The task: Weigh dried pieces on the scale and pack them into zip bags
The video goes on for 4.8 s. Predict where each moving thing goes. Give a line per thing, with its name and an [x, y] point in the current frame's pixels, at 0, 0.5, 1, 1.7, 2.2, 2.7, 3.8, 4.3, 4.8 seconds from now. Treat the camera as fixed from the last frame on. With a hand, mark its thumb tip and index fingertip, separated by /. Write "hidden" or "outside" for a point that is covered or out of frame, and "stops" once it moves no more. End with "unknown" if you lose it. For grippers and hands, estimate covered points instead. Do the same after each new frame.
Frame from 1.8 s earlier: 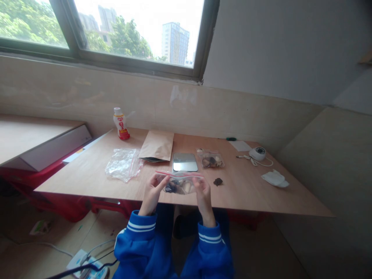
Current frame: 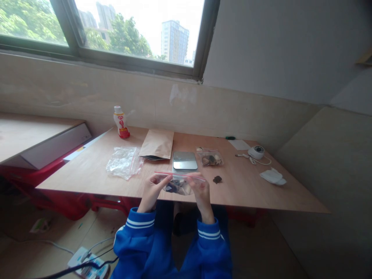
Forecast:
filled clear zip bag: [178, 185] [180, 186] [179, 186] [176, 186] [174, 185] [175, 188] [208, 153] stops
left hand: [172, 176]/[172, 176] [175, 178]/[175, 174] [177, 179]/[176, 179] [175, 180]/[174, 179] [175, 177]/[174, 179] [165, 172]/[171, 177] [147, 170]/[150, 169] [149, 155]/[155, 147] [155, 140]/[158, 137]
right hand: [187, 177]/[185, 178] [189, 177]/[184, 175] [185, 179]/[183, 179] [179, 180]/[178, 179] [176, 176]/[177, 176] [196, 173]/[181, 175] [211, 172]/[212, 169] [195, 150]/[192, 146] [176, 157]/[169, 154]

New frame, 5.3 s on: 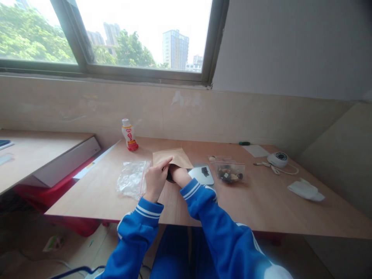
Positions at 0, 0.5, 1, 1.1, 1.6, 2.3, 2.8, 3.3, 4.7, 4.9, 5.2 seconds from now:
left hand: [167, 164]/[171, 157] [168, 158]/[171, 154] [164, 157]/[167, 153] [164, 159]/[168, 154] [166, 160]/[169, 155] [166, 168]/[170, 162] [165, 167]/[168, 161] [167, 168]/[170, 162] [169, 174]/[174, 167] stops
right hand: [168, 166]/[162, 162] [177, 171]/[167, 168] [200, 173]/[195, 168] [199, 174]/[194, 165] [191, 177]/[183, 175] [174, 179]/[169, 177] [197, 183]/[194, 180] [190, 206]/[180, 201] unknown

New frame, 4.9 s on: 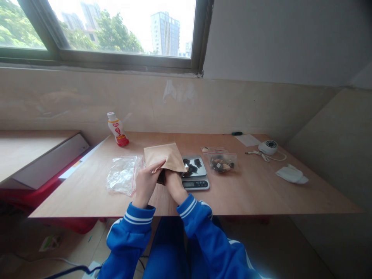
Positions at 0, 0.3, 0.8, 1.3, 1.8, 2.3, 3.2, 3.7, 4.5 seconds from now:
brown kraft paper pouch: [164, 157] [165, 158] [165, 157] [164, 158] [164, 156] [160, 149] [160, 149] [161, 149] [162, 155]
left hand: [160, 168]/[164, 160] [160, 169]/[164, 161] [161, 165]/[164, 158] [159, 164]/[162, 157] [158, 164]/[160, 158] [151, 161]/[150, 152] [148, 168]/[145, 159] [153, 156]/[155, 153] [158, 163]/[160, 159]

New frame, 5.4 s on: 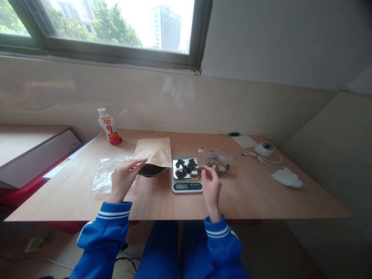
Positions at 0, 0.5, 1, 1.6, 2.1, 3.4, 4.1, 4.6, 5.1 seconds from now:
right hand: [204, 170]/[202, 167] [202, 161]/[200, 159] [211, 179]/[206, 177] [210, 179]/[205, 178] [200, 175]/[196, 169] [217, 188]/[211, 185] unknown

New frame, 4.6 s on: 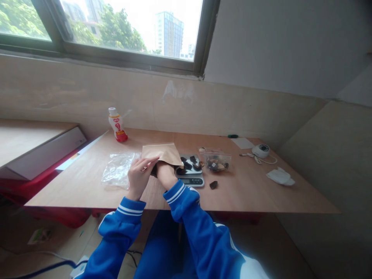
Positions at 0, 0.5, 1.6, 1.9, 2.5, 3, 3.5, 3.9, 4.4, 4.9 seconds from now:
brown kraft paper pouch: [162, 156] [162, 154] [161, 151] [163, 151] [162, 151] [159, 149] stops
clear zip bag with red seal: hidden hidden hidden hidden hidden hidden hidden [123, 170] [124, 171] [131, 161]
curled dark dried piece: [213, 185] [213, 185] [213, 185] [213, 185] [213, 185] [213, 185] [213, 185] [213, 185] [213, 184] [224, 182]
left hand: [156, 162]/[158, 158] [154, 156]/[156, 153] [153, 158]/[154, 155] [155, 159]/[156, 156] [155, 160]/[155, 156] [151, 162]/[152, 160] [143, 165]/[143, 158] [131, 172]/[133, 165] [126, 174]/[126, 173] [140, 165]/[135, 156]
right hand: [153, 160]/[148, 156] [166, 165]/[161, 160] [206, 160]/[200, 158] [197, 153]/[193, 157] [202, 155]/[196, 155] [209, 162]/[202, 163] [206, 164]/[201, 162] [207, 164]/[201, 162] [213, 186]/[210, 182] [220, 181]/[216, 177]

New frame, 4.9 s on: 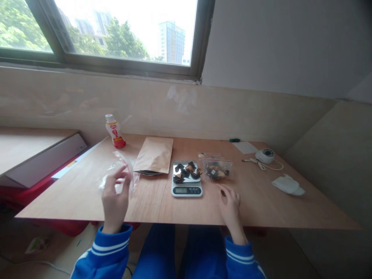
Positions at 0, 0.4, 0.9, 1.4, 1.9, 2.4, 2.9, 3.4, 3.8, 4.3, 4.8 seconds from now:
clear zip bag with red seal: [121, 172] [178, 178] [154, 181] [156, 186] [165, 184] [169, 185] [168, 191] [168, 187] [178, 170] [166, 183] [169, 184]
left hand: [130, 176]/[126, 166] [169, 191]/[173, 180] [150, 190]/[152, 183] [151, 191]/[153, 188] [165, 197]/[167, 190] [165, 193]/[165, 181] [166, 201]/[172, 187] [160, 199]/[163, 189] [162, 182]/[166, 177] [151, 183]/[150, 176] [157, 183]/[158, 179]
right hand: [219, 191]/[216, 186] [179, 194]/[179, 196] [195, 163]/[195, 163] [197, 161]/[196, 159] [164, 196]/[163, 193] [181, 190]/[173, 193] [178, 191]/[176, 193] [178, 190]/[178, 198] [199, 172]/[195, 167] [197, 177]/[196, 169] [197, 172]/[196, 166]

